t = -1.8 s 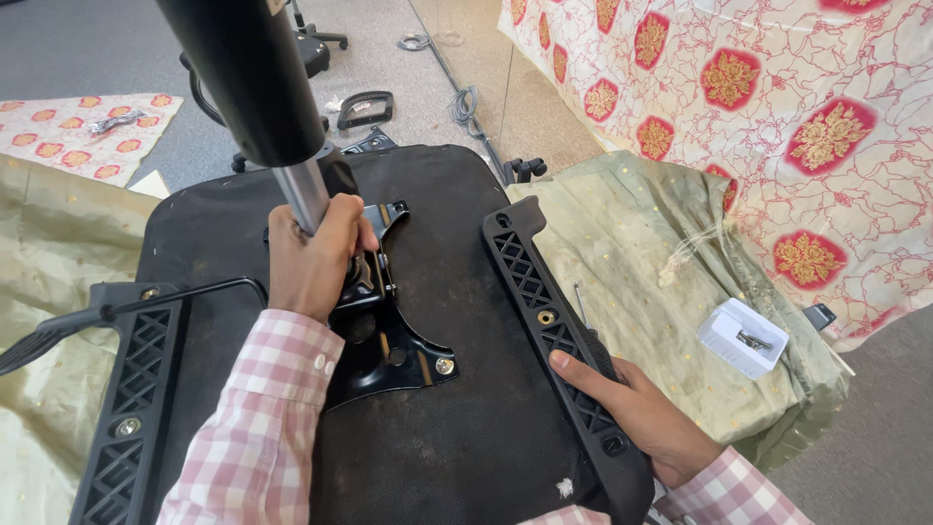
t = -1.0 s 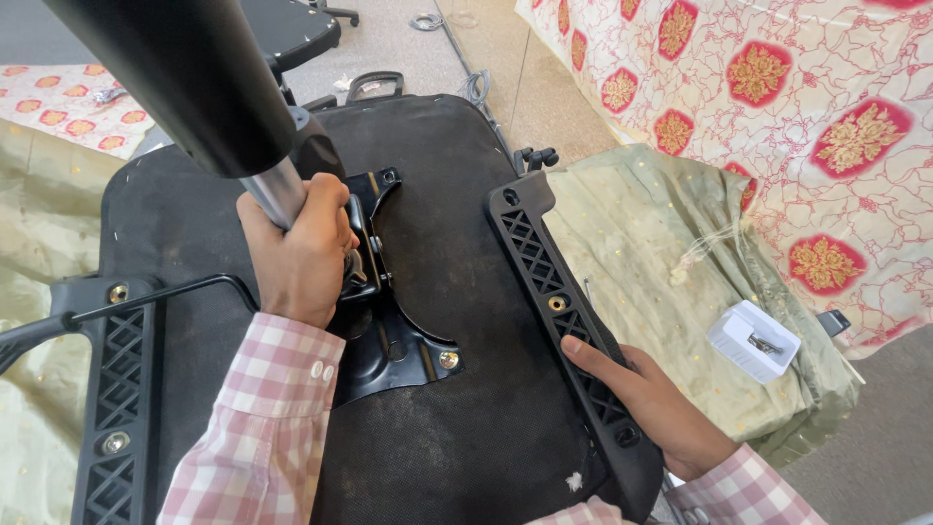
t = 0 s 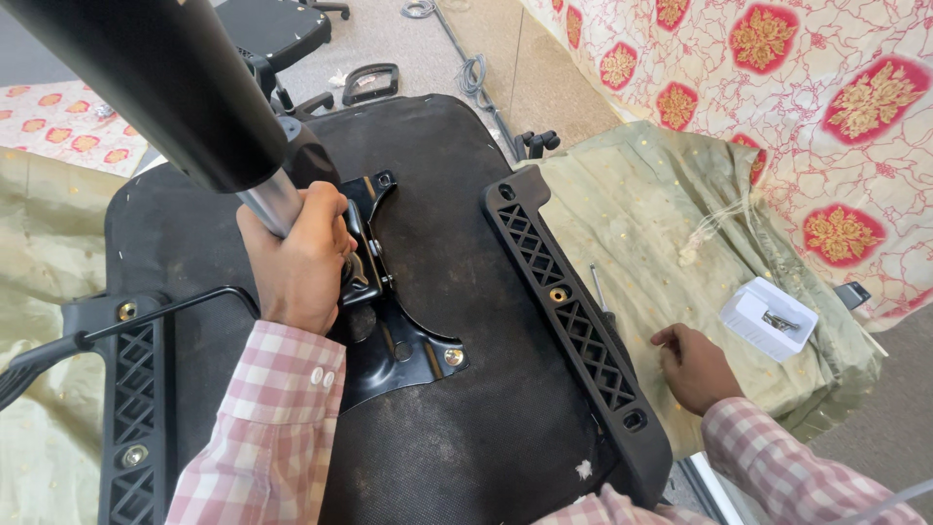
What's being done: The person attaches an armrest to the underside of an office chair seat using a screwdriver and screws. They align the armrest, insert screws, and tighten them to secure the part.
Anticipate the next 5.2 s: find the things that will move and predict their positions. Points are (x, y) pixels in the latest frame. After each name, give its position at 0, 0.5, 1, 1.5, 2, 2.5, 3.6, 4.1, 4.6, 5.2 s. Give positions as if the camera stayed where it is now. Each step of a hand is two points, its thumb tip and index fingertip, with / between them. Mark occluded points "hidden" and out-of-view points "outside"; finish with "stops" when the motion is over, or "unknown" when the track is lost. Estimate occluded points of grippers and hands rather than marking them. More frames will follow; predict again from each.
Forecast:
small metal screw: hidden (579, 206) (539, 201) (500, 197) (504, 202) (500, 204) hidden hidden hidden hidden
left hand: (334, 190)/(319, 206) (332, 193)/(335, 232) (336, 197)/(334, 215) (334, 196)/(330, 211) (334, 201)/(336, 228) (333, 198)/(334, 217) (337, 202)/(343, 235) (338, 199)/(341, 229) (340, 200)/(347, 230) (341, 202)/(348, 236)
right hand: (665, 352)/(659, 345) (583, 212)/(590, 195) (510, 202)/(502, 193) (511, 191)/(501, 184) (511, 195)/(506, 193) (505, 197)/(503, 191) (492, 213)/(537, 195) (504, 206)/(522, 187) (502, 204)/(512, 185) (497, 204)/(511, 186)

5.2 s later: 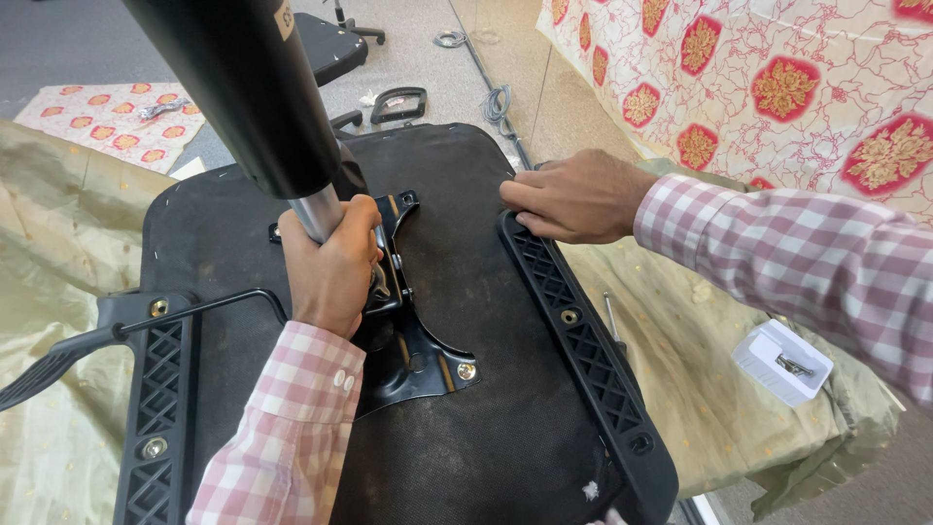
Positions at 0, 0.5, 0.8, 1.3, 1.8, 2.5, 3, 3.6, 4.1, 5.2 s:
black-handled screwdriver: (618, 341) (618, 341) (618, 341) (622, 320) (588, 104) (549, 109) stops
left hand: (371, 205)/(375, 238) (370, 202)/(373, 229) (368, 205)/(371, 234) (366, 197)/(359, 214) (370, 200)/(367, 222) (372, 202)/(376, 229) (375, 201)/(373, 229) (376, 202)/(376, 228) stops
right hand: (517, 219)/(531, 204) (505, 198)/(543, 204) (588, 193)/(591, 213) (608, 347)/(626, 328) (620, 34)/(610, 24) (552, 61)/(546, 53) (565, 56)/(559, 51) (560, 59)/(557, 52) (560, 52)/(556, 43) (561, 58)/(556, 42)

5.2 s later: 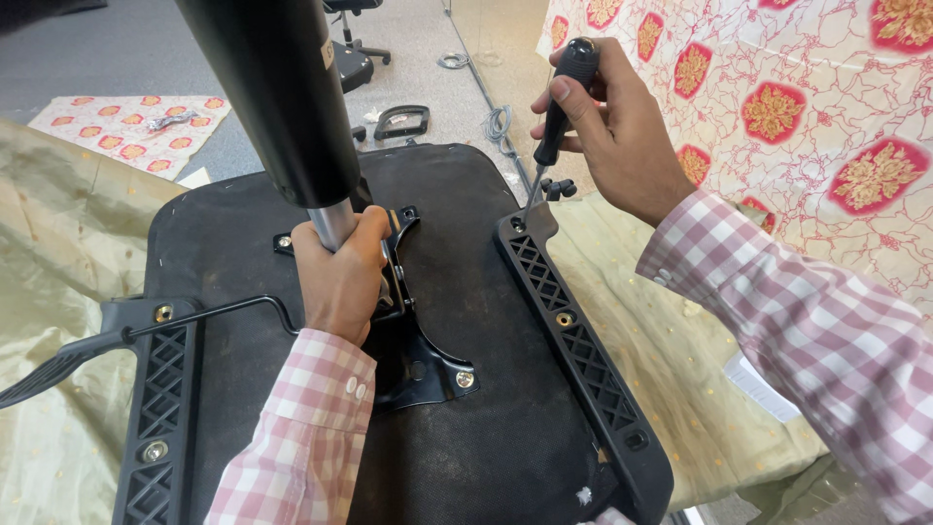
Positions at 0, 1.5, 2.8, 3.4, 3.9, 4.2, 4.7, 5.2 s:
black-handled screwdriver: (553, 131) (534, 127) (524, 136) (520, 140) (527, 140) (516, 136) stops
left hand: (380, 213)/(384, 244) (374, 213)/(372, 234) (370, 219)/(370, 252) (368, 219)/(368, 245) (367, 215)/(358, 230) stops
right hand: (561, 84)/(556, 68) (549, 31)/(523, 33) (532, 42)/(502, 38) (518, 62)/(518, 43) (514, 70)/(522, 57) (532, 54)/(509, 46) (516, 59)/(505, 42) (504, 73)/(496, 48)

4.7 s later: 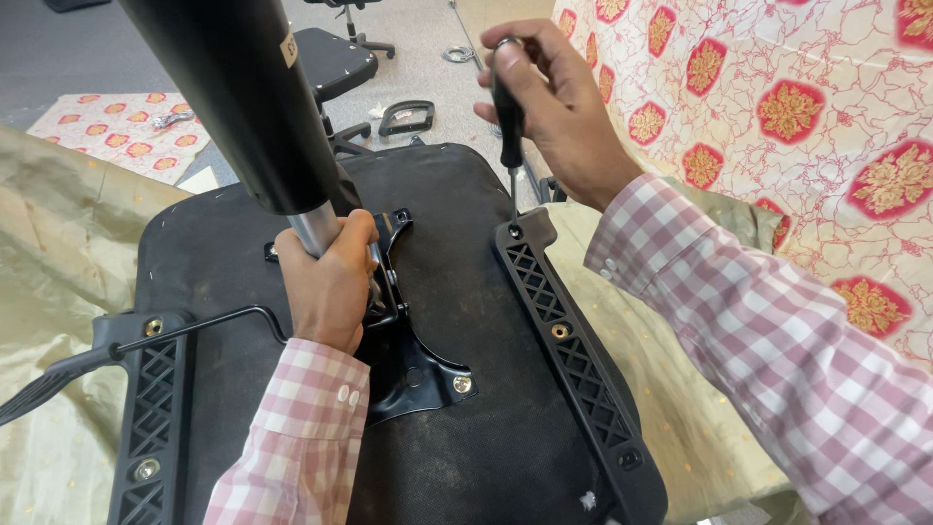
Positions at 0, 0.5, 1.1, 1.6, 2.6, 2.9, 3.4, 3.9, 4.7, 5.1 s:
black-handled screwdriver: (512, 136) (515, 142) (520, 147) (531, 142) (522, 145) (519, 139) (530, 138) (519, 138) stops
left hand: (369, 219)/(363, 236) (365, 219)/(361, 239) (368, 225)/(371, 256) (367, 220)/(363, 236) (368, 220)/(365, 238) (369, 222)/(365, 245) (367, 219)/(362, 236) (366, 221)/(365, 243) (364, 220)/(364, 245) (364, 223)/(364, 251)
right hand: (517, 57)/(506, 38) (506, 71)/(497, 45) (491, 96)/(521, 62) (508, 98)/(536, 56) (543, 98)/(531, 64) (518, 114)/(536, 66) (508, 111)/(548, 65) (517, 97)/(540, 66) (509, 96)/(525, 61) (515, 102)/(522, 63)

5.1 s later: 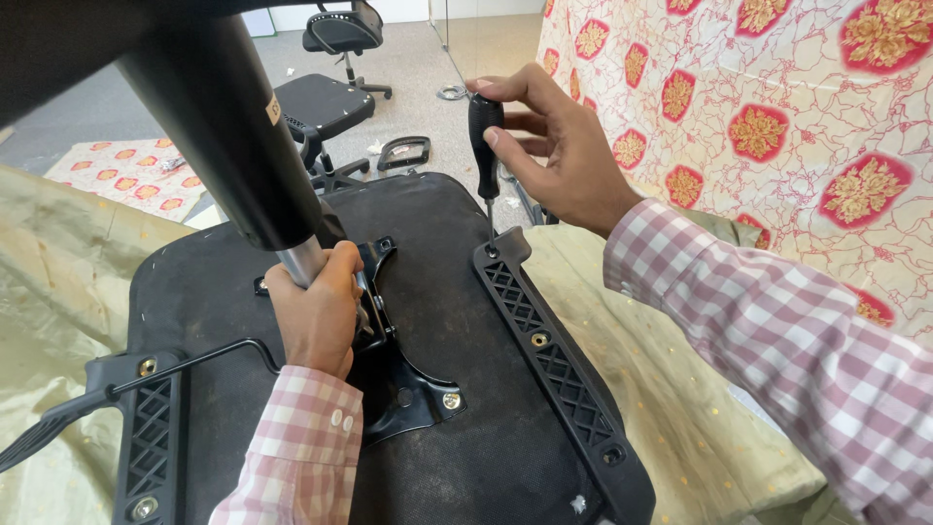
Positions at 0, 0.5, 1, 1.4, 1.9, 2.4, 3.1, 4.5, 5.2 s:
black office chair seat with gas lift: (356, 376) (356, 375) (357, 376) (354, 375) (353, 375) (352, 378) (347, 377) (390, 360) (393, 348)
black lattice armrest: (545, 351) (545, 351) (545, 351) (545, 351) (545, 351) (545, 351) (545, 351) (565, 369) (581, 354)
black-handled screwdriver: (488, 169) (494, 171) (486, 169) (489, 166) (495, 167) (497, 169) (596, 199) (659, 460) (648, 453)
left hand: (354, 252)/(355, 278) (353, 251)/(355, 274) (353, 248)/(343, 261) (352, 251)/(352, 271) (354, 252)/(352, 276) (353, 252)/(353, 276) (347, 252)/(350, 270) outside (550, 477)/(560, 467)
right hand: (488, 135)/(493, 100) (464, 148)/(498, 98) (471, 164)/(490, 98) (474, 162)/(494, 89) (480, 168)/(495, 87) (477, 176)/(489, 90) (574, 178)/(602, 103) (599, 476)/(624, 421) (580, 457)/(606, 413)

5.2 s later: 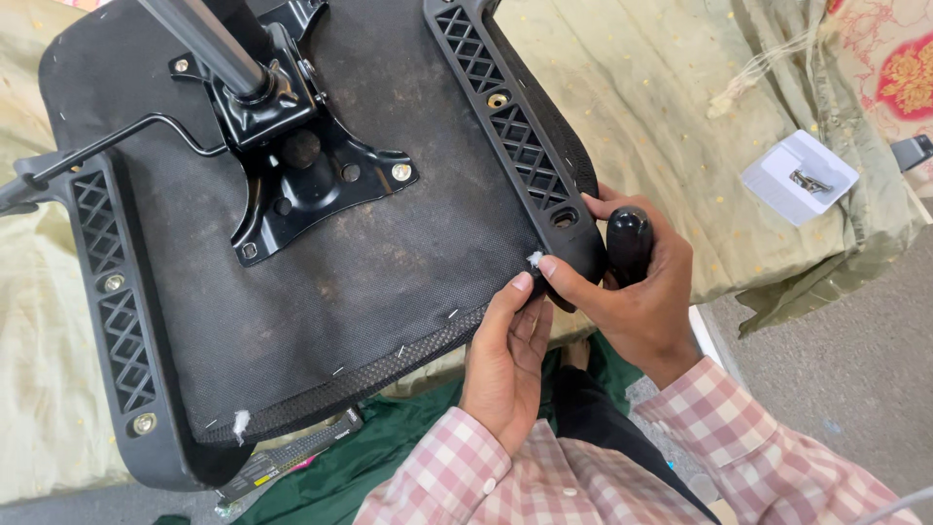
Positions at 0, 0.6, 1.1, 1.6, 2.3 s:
black-handled screwdriver: (628, 251) (652, 247) (623, 245) (637, 240) (630, 248)
left hand: (516, 285)/(532, 275) (508, 288)/(523, 284) (502, 283)/(511, 286) (494, 294)/(496, 309) (483, 299)/(482, 315)
right hand: (547, 263)/(582, 210) (578, 258)/(609, 203) (547, 259)/(583, 206) (557, 249)/(591, 207) (555, 251)/(584, 211)

